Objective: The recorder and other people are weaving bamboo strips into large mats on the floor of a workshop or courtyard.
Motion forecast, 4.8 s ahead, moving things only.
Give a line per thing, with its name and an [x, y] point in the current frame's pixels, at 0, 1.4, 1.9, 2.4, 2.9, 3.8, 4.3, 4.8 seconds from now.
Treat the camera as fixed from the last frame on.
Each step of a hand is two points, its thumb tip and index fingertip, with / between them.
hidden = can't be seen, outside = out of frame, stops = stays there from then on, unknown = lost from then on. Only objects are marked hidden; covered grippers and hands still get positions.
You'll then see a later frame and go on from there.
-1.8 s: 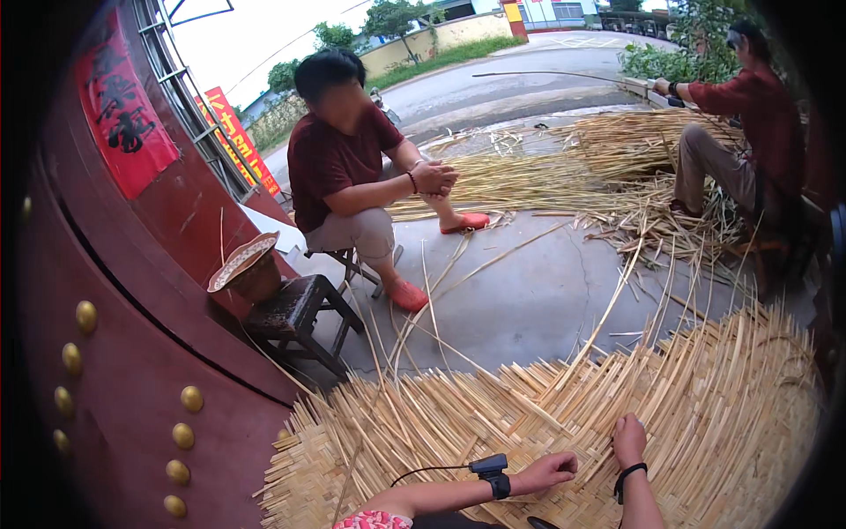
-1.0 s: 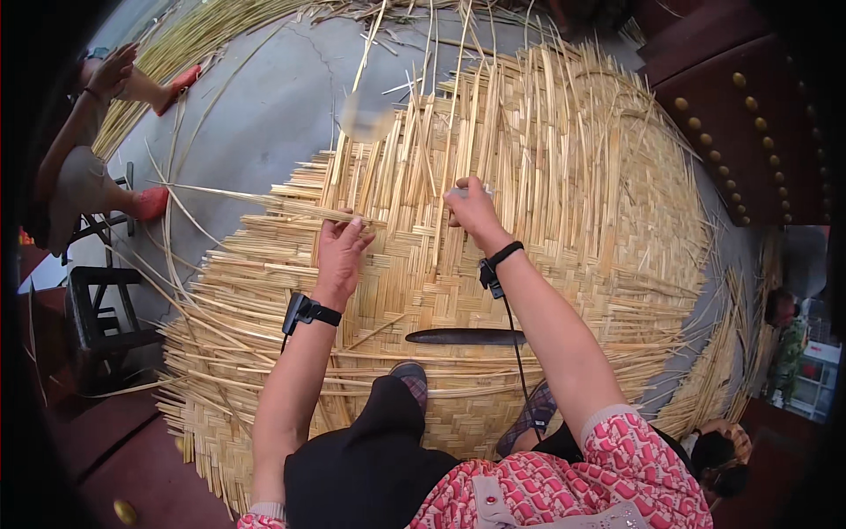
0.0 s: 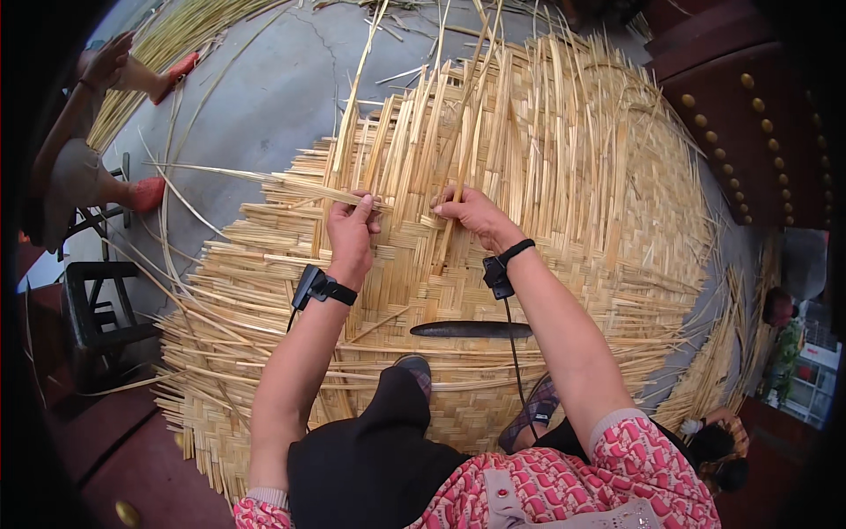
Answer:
long bamboo strip: hidden hidden hidden [249, 428] [272, 442] [204, 435] [345, 259] [384, 362]
left hand: [368, 195]/[368, 192] [362, 198]/[365, 177] [300, 215]/[302, 207] [321, 437]/[318, 437] [344, 484]/[356, 487] [288, 508]/[288, 492] [456, 487]/[492, 375] [388, 462]/[433, 324]
right hand: [436, 204]/[441, 207] [379, 207]/[384, 202] [385, 232]/[366, 216] [407, 272]/[385, 266] [483, 308]/[470, 308] [365, 403]/[352, 378] [559, 360]/[524, 349] [489, 452]/[475, 426]

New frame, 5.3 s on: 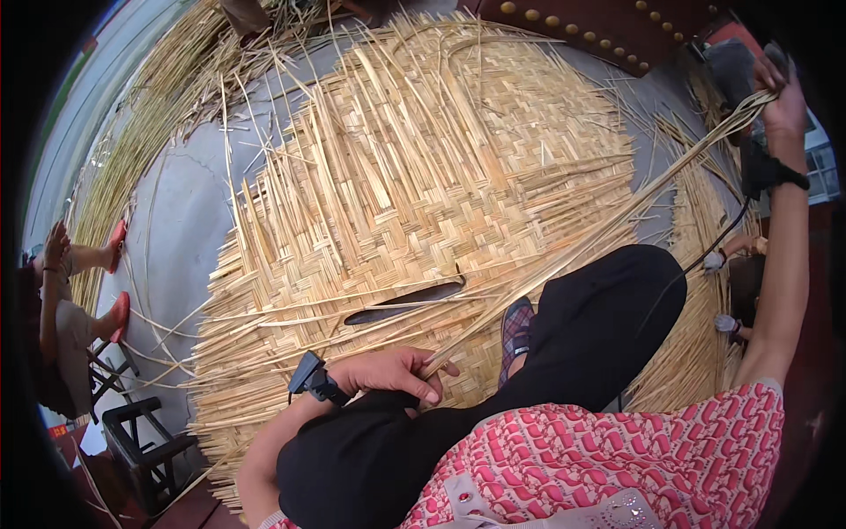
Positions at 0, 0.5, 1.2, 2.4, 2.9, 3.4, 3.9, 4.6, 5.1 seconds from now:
long bamboo strip: [598, 234] [443, 222] [530, 200] [530, 200] [530, 200] [530, 200] [530, 200] [530, 200] hidden
long bamboo strip: hidden hidden [368, 458] hidden hidden [483, 10] [483, 183] [404, 213] [398, 212]
left hand: [428, 387]/[450, 355] [388, 259]/[380, 258] [393, 498]/[390, 499] unknown

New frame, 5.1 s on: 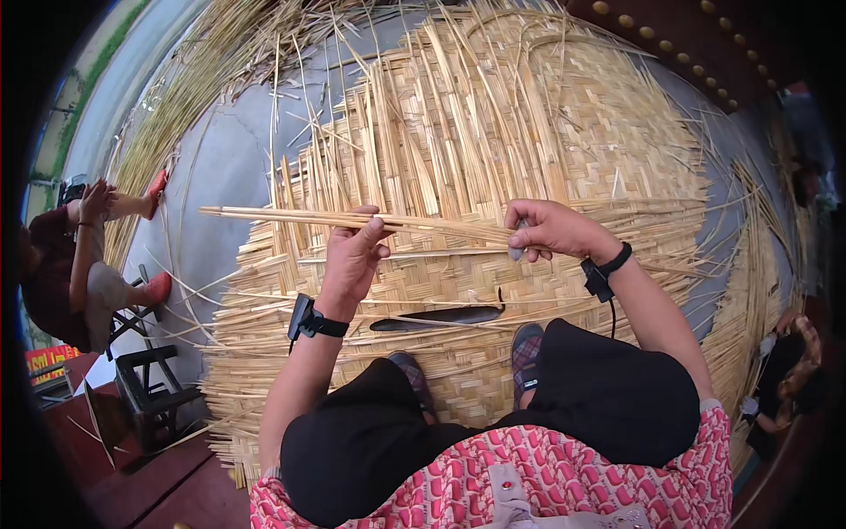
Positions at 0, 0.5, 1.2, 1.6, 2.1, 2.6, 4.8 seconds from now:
long bamboo strip: [443, 227] [466, 214] [428, 259] stops
left hand: [376, 220]/[373, 211] [412, 191]/[410, 186] [434, 194]/[424, 187] [455, 182]/[447, 186] [470, 185]/[466, 186] [438, 129]/[449, 142] [365, 220]/[381, 222]
right hand: [509, 239]/[513, 233] [518, 231]/[522, 218] [561, 185]/[553, 185] [525, 163]/[521, 168] [531, 170]/[525, 174] [529, 173]/[517, 180] [554, 202]/[554, 193]

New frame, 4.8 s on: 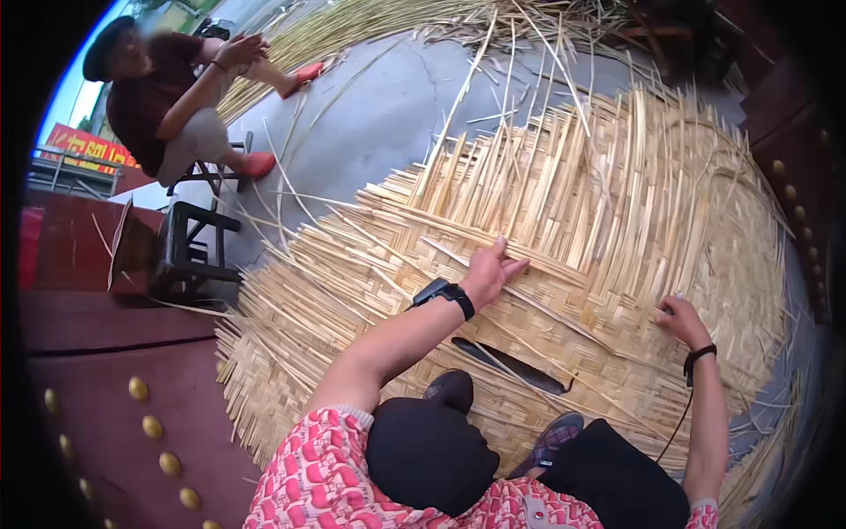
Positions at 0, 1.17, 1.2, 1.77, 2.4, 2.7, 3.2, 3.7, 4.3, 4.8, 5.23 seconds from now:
left hand: [497, 234]/[510, 244] [525, 186]/[552, 211] [522, 188]/[554, 211] [570, 199]/[562, 182] [431, 229]/[441, 216] [468, 195]/[469, 196] [469, 210]/[474, 204] [486, 221]/[485, 213] [494, 222]/[489, 221] [483, 232]/[487, 222] [495, 229]/[496, 221]
right hand: [656, 317]/[660, 310] [579, 282]/[584, 279] [581, 280]/[587, 276] [562, 280]/[568, 281] [745, 392]/[746, 371] [597, 343]/[592, 314] [507, 236]/[503, 210] [517, 174]/[526, 167] [526, 131]/[524, 105] [491, 245]/[496, 223] [495, 256]/[500, 252]

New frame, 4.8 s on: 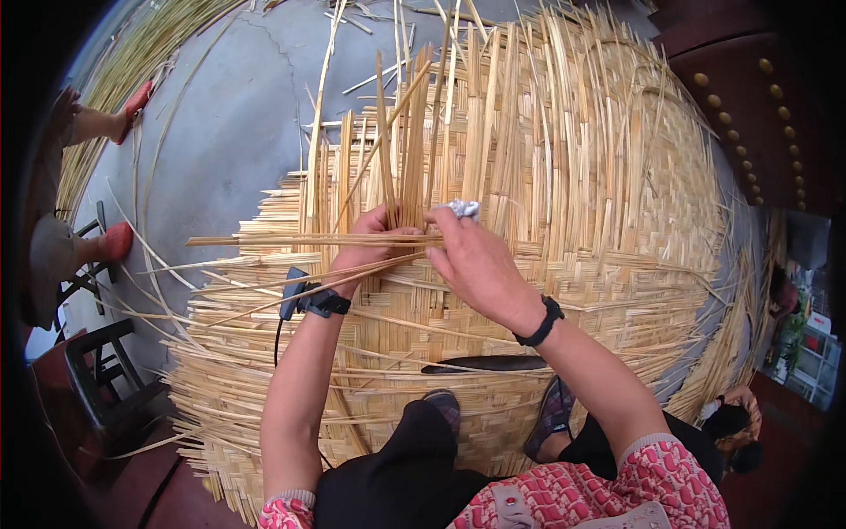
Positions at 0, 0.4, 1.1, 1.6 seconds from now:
left hand: [416, 232]/[415, 216] [427, 221]/[423, 207] [423, 232]/[423, 209] [415, 222]/[407, 192]
right hand: [436, 252]/[434, 222] [441, 259]/[446, 252] [462, 238]/[472, 221] [467, 183]/[483, 161]

